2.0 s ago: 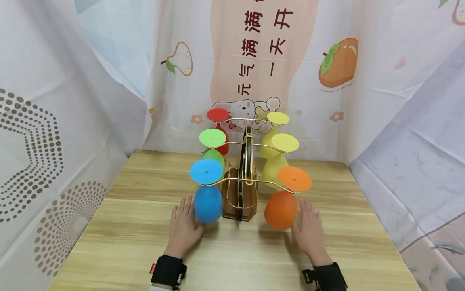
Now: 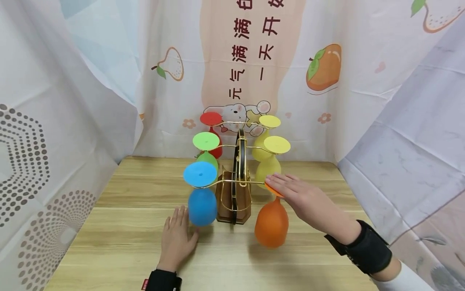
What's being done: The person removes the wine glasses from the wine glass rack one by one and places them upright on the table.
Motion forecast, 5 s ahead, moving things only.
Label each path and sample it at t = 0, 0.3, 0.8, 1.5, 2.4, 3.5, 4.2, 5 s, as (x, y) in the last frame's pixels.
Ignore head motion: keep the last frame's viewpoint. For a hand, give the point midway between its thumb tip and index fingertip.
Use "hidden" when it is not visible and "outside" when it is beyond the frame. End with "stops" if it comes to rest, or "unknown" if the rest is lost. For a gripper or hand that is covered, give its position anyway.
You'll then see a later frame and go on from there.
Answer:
orange plastic wine glass: (272, 217) (270, 197) (296, 197) (260, 236) (242, 233) (130, 192) (132, 191) (125, 196)
left hand: (195, 221) (194, 223) (193, 226) (219, 240) (248, 260) (135, 202) (142, 190) (195, 222)
right hand: (281, 190) (282, 169) (327, 172) (294, 213) (270, 218) (310, 221) (315, 201) (277, 145)

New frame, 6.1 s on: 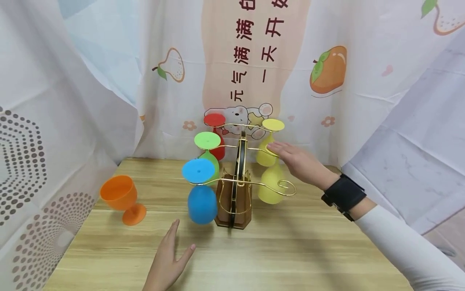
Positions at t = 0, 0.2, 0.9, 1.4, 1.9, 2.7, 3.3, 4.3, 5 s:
yellow plastic wine glass: (272, 179) (263, 173) (288, 177) (276, 239) (246, 242) (204, 241) (104, 238) (106, 226) (99, 233)
left hand: (190, 232) (188, 234) (193, 238) (215, 245) (250, 268) (213, 268) (114, 253) (117, 220) (200, 242)
right hand: (281, 153) (271, 146) (310, 151) (314, 220) (280, 228) (278, 226) (299, 227) (314, 194) (274, 126)

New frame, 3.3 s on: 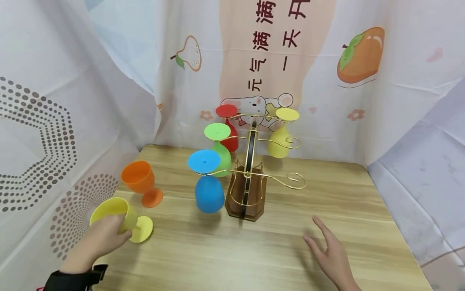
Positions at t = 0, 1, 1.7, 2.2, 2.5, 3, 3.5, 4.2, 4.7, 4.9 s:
yellow plastic wine glass: (124, 218) (125, 209) (108, 214) stops
yellow plastic wine glass: (281, 138) (281, 138) (280, 140) (281, 142) (287, 148) (288, 153) (277, 148) (282, 139) (304, 166) (308, 186)
left hand: (130, 233) (134, 204) (209, 232) (207, 239) (210, 241) (209, 242) (208, 243) (205, 244) (210, 246) (210, 247)
right hand: (314, 228) (334, 195) (293, 119) (291, 123) (298, 126) (304, 123) (288, 122) (297, 113) (329, 141) (336, 160)

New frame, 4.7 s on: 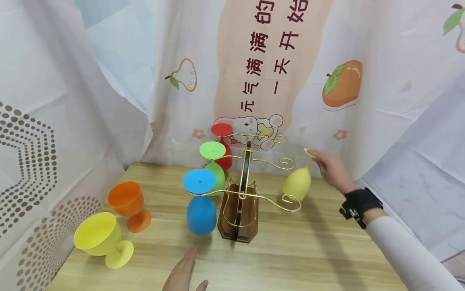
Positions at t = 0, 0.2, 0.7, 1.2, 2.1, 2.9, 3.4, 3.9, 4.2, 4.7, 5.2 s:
yellow plastic wine glass: (299, 180) (303, 198) (288, 247) (261, 270) (241, 270) (155, 238) (145, 220) (150, 218) (183, 230) stops
left hand: (207, 268) (207, 269) (211, 272) outside outside (157, 261) (144, 234) (154, 223) (173, 190) (219, 187) (210, 192)
right hand: (317, 156) (324, 173) (321, 224) (296, 247) (268, 254) (292, 254) (307, 258) (306, 257) (306, 259) (311, 260) (312, 259)

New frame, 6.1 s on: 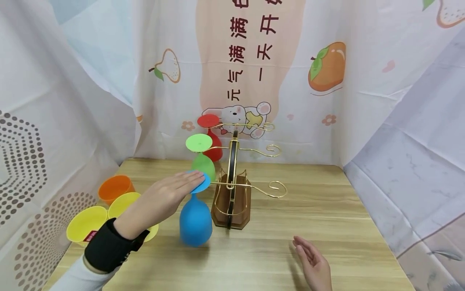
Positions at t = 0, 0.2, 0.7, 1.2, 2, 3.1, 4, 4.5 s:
blue plastic wine glass: (196, 215) (201, 210) (207, 204) (198, 188) (192, 240) (255, 248) (324, 207) (324, 198)
left hand: (199, 189) (204, 183) (208, 173) (193, 159) (161, 213) (225, 234) (201, 234) (201, 235)
right hand: (302, 244) (303, 245) (303, 245) (303, 246) (292, 244) (260, 264) (330, 218) (332, 207)

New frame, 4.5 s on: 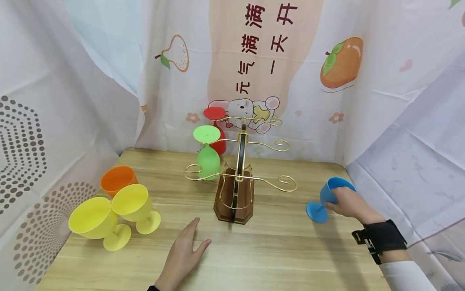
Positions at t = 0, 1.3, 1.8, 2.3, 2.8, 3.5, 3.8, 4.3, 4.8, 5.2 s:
green plastic wine glass: (209, 158) (209, 158) (212, 161) (210, 163) (207, 173) (215, 162) (206, 159) (203, 194) (212, 225) (256, 242)
left hand: (206, 231) (212, 134) (216, 142) (207, 145) (206, 148) (211, 133) (199, 132) (171, 174) (171, 223) (215, 233)
right hand: (338, 206) (285, 236) (288, 240) (289, 242) (290, 243) (290, 244) (289, 243) (282, 241) (270, 243) (260, 255)

